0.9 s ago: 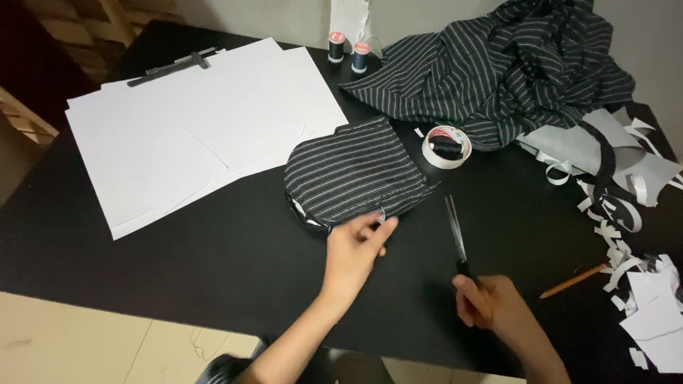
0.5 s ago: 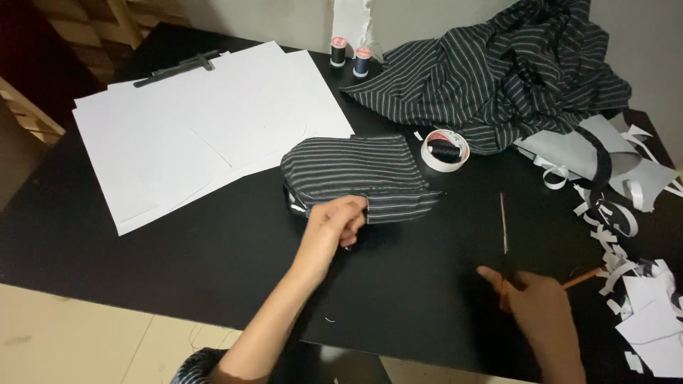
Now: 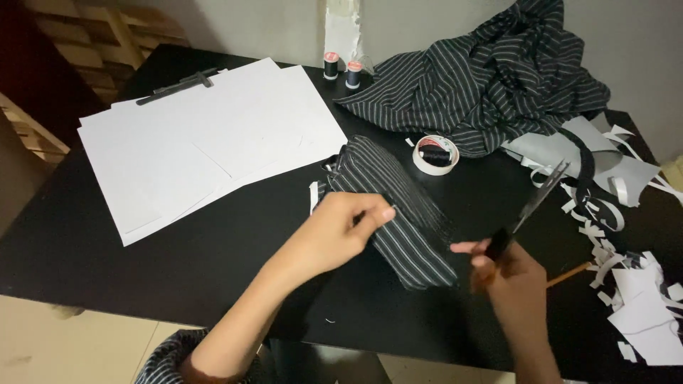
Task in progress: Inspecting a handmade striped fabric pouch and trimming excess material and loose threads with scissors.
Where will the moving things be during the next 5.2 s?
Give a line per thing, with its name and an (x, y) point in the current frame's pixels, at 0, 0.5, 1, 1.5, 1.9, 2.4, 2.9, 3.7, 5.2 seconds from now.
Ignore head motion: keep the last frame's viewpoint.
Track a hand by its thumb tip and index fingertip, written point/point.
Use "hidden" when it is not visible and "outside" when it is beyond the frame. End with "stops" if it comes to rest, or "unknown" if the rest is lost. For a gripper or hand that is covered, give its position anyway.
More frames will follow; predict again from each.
black striped fabric pouch: (393, 211) (413, 238) (408, 224) (399, 184) (386, 181) (404, 194) (399, 186) (389, 182) (381, 176)
scissors with black and orange handles: (512, 229) (483, 255) (477, 233) (521, 267) (488, 304) (456, 309) (452, 311) (450, 307) (488, 293)
left hand: (389, 206)/(370, 230) (382, 197)/(384, 229) (419, 278)/(401, 278) (402, 254)/(369, 217) (373, 244)/(368, 220) (356, 261)/(388, 232) (366, 244)/(386, 225) (366, 238)/(386, 226) (350, 240)/(377, 215)
right hand: (477, 261)/(477, 251) (443, 281)/(466, 275) (447, 245)/(458, 224) (481, 269)/(477, 260) (460, 339)/(489, 327) (443, 352)/(485, 357) (459, 348)/(454, 355) (465, 344)/(473, 359) (459, 340)/(488, 336)

